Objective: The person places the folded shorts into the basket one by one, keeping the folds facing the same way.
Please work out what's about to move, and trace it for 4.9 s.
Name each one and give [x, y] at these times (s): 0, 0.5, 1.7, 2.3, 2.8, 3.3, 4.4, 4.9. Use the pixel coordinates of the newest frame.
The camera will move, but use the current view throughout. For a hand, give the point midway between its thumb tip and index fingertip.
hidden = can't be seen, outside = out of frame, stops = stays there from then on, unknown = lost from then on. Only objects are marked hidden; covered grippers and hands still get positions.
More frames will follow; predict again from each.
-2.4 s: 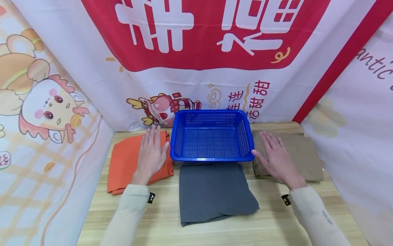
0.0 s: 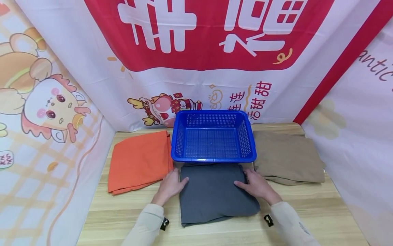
dark gray folded shorts: [216, 193] [215, 193] [216, 194] [215, 194] [216, 195] [217, 196] [219, 192] [219, 176]
left hand: [180, 173] [180, 174] [186, 178] [186, 177] [186, 177] [187, 177] [191, 178] [188, 165]
right hand: [236, 175] [235, 173] [232, 170] [231, 172] [231, 175] [232, 176] [235, 172] [237, 162]

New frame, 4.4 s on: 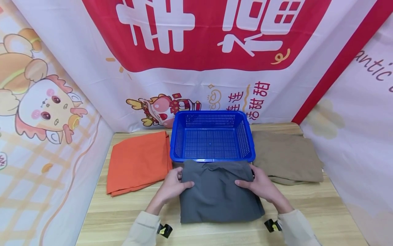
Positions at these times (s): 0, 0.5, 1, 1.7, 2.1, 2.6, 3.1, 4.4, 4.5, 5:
dark gray folded shorts: [219, 192] [218, 176] [213, 155] [211, 129] [212, 119] [214, 124] [213, 130] [212, 132] stops
left hand: [190, 178] [187, 165] [184, 146] [183, 123] [183, 118] [184, 122] [185, 128] stops
right hand: [234, 172] [236, 162] [237, 147] [236, 126] [236, 119] [233, 122] [232, 129] stops

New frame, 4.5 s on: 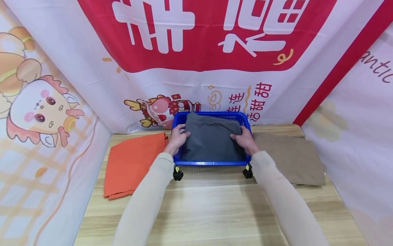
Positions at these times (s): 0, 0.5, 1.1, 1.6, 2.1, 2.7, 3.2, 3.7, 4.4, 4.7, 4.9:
dark gray folded shorts: [212, 139] [212, 139] [211, 142] [210, 143] [210, 143] [214, 158] stops
blue plastic basket: [212, 145] [212, 145] [212, 145] [212, 145] [212, 145] [211, 140] [212, 140] [213, 144] [215, 154] stops
left hand: [185, 128] [184, 129] [190, 138] [192, 148] [192, 147] [184, 133] [172, 139] [173, 145] [173, 155] stops
right hand: [232, 130] [231, 131] [227, 136] [223, 145] [223, 145] [237, 134] [247, 142] [248, 146] [250, 154] stops

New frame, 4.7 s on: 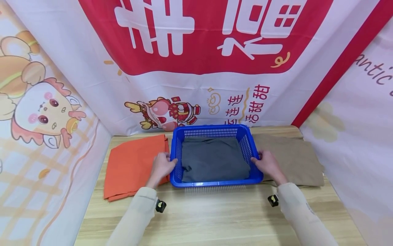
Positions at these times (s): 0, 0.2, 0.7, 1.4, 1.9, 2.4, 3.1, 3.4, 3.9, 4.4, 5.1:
orange folded shorts: [136, 167] [136, 167] [136, 167] [139, 166] [139, 167] [142, 177] [144, 190] [144, 193] [146, 196] [147, 199] [145, 206]
left hand: [172, 157] [170, 155] [143, 155] [118, 166] [119, 171] [121, 179] [124, 187] [125, 189] [125, 188] [125, 193] [124, 194]
right hand: [250, 157] [251, 155] [254, 160] [234, 179] [221, 191] [202, 204] [183, 204] [178, 199] [169, 199] [168, 192] [163, 202]

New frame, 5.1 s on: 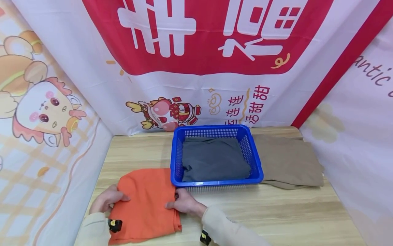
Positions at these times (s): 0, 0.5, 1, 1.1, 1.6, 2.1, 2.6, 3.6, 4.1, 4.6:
orange folded shorts: [146, 205] [141, 207] [139, 205] [140, 202] [149, 188] [165, 178] [181, 174] [208, 154] [214, 145] [215, 151]
left hand: [125, 193] [120, 194] [118, 193] [119, 191] [125, 177] [141, 165] [156, 159] [178, 140] [185, 133] [188, 139]
right hand: [164, 201] [154, 204] [149, 203] [150, 202] [163, 189] [184, 176] [198, 165] [229, 145] [237, 137] [234, 143]

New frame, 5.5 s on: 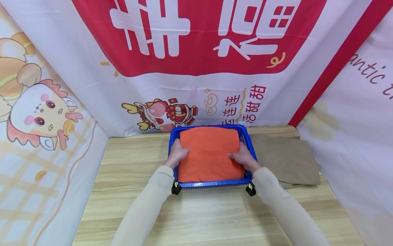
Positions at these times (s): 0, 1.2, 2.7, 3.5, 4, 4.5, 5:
left hand: [182, 145] [196, 157] [173, 144] [169, 154] stops
right hand: [230, 148] [215, 154] [228, 155] [265, 154] [295, 157] [299, 162] [299, 167]

